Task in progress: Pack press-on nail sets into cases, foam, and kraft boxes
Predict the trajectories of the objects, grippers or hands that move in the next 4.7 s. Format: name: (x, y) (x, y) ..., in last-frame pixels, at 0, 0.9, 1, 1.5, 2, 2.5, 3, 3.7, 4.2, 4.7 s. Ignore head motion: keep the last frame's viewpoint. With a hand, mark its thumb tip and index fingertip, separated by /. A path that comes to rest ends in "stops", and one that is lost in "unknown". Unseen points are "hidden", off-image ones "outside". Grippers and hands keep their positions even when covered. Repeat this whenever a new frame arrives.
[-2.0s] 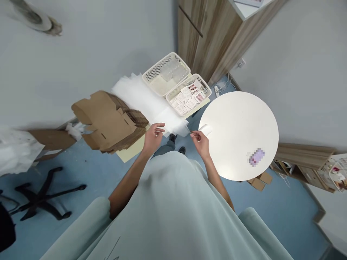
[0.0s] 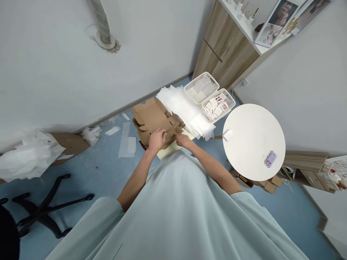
kraft cardboard mailer box: (171, 129) (229, 119) (239, 123) (257, 136) (247, 145) (245, 145) (245, 147) (246, 147) (245, 146) (244, 145)
left hand: (165, 133)/(167, 133) (222, 128)/(227, 130) (232, 133)/(236, 137) (246, 144)/(248, 148) (236, 153)/(238, 155) (231, 148)/(232, 149) (231, 147)/(232, 148) (235, 145)/(236, 141) (235, 144)/(234, 143) (235, 145)/(233, 144)
right hand: (179, 142)/(176, 139) (245, 133)/(238, 140) (253, 139)/(246, 145) (268, 153)/(263, 156) (253, 160)/(251, 162) (249, 151)/(253, 147) (243, 153)/(248, 148) (239, 158)/(247, 150) (237, 157)/(245, 149) (237, 155)/(244, 148)

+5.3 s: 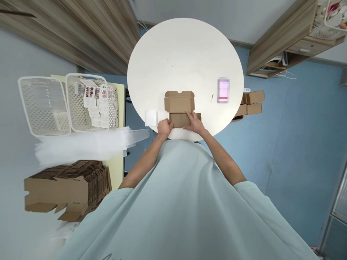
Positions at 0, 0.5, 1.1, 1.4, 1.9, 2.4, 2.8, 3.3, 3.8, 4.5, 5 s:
white foam-wrapped nail case: (151, 118) (151, 118) (151, 118) (151, 118) (151, 118) (152, 118) (157, 116) (178, 109) (180, 120) (180, 126) (180, 126)
left hand: (170, 123)/(171, 125) (171, 123)/(171, 124) (170, 123)/(171, 124) (170, 123)/(170, 123) (167, 119)/(165, 121) (155, 122)/(147, 119) (154, 121)/(152, 116) (172, 110)/(174, 101) (176, 119)/(174, 114) (171, 114)/(170, 110) (173, 108)/(164, 94)
right hand: (184, 128)/(185, 111) (200, 121)/(201, 120) (191, 121)/(192, 122) (194, 122)/(193, 123) (191, 120)/(194, 125) (193, 120)/(195, 125) (189, 119)/(189, 120) (180, 107)/(182, 101) (185, 119)/(185, 117) (188, 118)/(191, 119) (190, 105)/(199, 99)

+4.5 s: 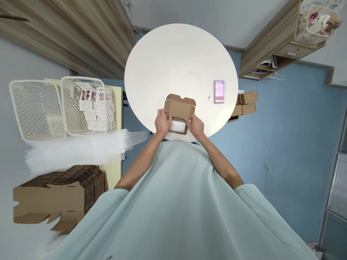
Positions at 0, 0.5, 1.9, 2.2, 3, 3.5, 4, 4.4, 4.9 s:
kraft cardboard mailer box: (179, 114) (180, 114) (181, 119) (181, 123) (180, 125) (180, 123) (181, 122) (181, 119) (180, 115)
left hand: (169, 115)/(169, 112) (171, 109)/(162, 96) (171, 128)/(173, 123) (171, 133)/(175, 128) (171, 130)/(173, 127) (171, 129)/(173, 126) (170, 129)/(171, 125) (170, 128)/(171, 124) (169, 125)/(170, 122)
right hand: (186, 118)/(189, 120) (188, 105)/(196, 99) (193, 125)/(191, 120) (192, 131)/(191, 126) (193, 129)/(191, 125) (192, 127)/(191, 125) (192, 126)/(191, 125) (192, 125)/(190, 124) (191, 123)/(188, 124)

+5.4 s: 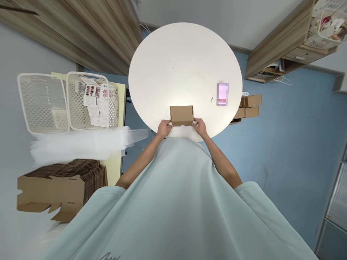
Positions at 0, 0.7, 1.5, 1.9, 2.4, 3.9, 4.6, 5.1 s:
kraft cardboard mailer box: (182, 116) (186, 120) (185, 122) (189, 132) (209, 140) (252, 113) stops
left hand: (172, 125)/(172, 121) (175, 121)/(174, 116) (174, 123)/(174, 118) (184, 141)/(183, 137) (202, 149)/(200, 145) (254, 120)/(247, 114) (256, 124)/(250, 123) (210, 147)/(208, 141)
right hand: (192, 123)/(192, 118) (197, 120)/(197, 117) (197, 123)/(196, 119) (200, 136)/(199, 134) (222, 150)/(220, 144) (262, 117)/(260, 116) (264, 115)/(257, 116) (225, 133)/(220, 128)

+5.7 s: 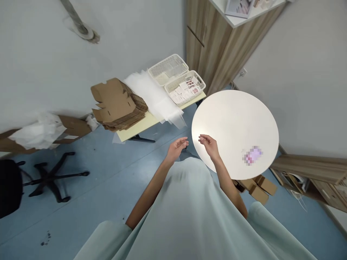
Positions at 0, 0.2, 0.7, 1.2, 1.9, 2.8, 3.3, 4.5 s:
card of dark red press-on nails: (190, 84) (190, 84) (190, 84) (189, 86) (187, 85) (215, 124) (217, 124) (211, 115)
left hand: (187, 142)/(188, 139) (180, 124)/(181, 122) (177, 98)/(179, 97) (186, 90)/(188, 85) (186, 83)/(187, 85) (221, 115)/(216, 119) (227, 117)/(225, 118) (215, 103)/(219, 112)
right hand: (201, 137)/(199, 136) (194, 122)/(192, 122) (191, 104)/(191, 107) (195, 100)/(195, 105) (193, 112)/(193, 116) (221, 124)/(215, 130) (219, 123)/(217, 128) (214, 113)/(208, 121)

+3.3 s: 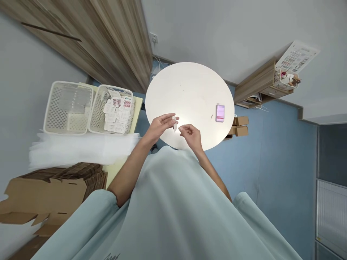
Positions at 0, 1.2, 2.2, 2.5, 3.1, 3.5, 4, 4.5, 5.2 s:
card of dark red press-on nails: (176, 125) (163, 124) (166, 123) (164, 125) (166, 121) (165, 124) (167, 128) (165, 125) (168, 130)
left hand: (178, 120)/(177, 115) (156, 120)/(168, 116) (160, 120)/(163, 113) (161, 124)/(170, 115) (164, 122)/(163, 115) (160, 120)/(158, 118) (163, 124)/(163, 124) (157, 119)/(159, 122) (165, 127)/(164, 122)
right hand: (177, 127)/(180, 128) (164, 127)/(166, 131) (168, 124)/(171, 128) (166, 126)/(168, 132) (166, 125)/(169, 129) (168, 125)/(171, 129) (170, 122)/(170, 132) (165, 132)/(169, 119) (172, 129)/(171, 129)

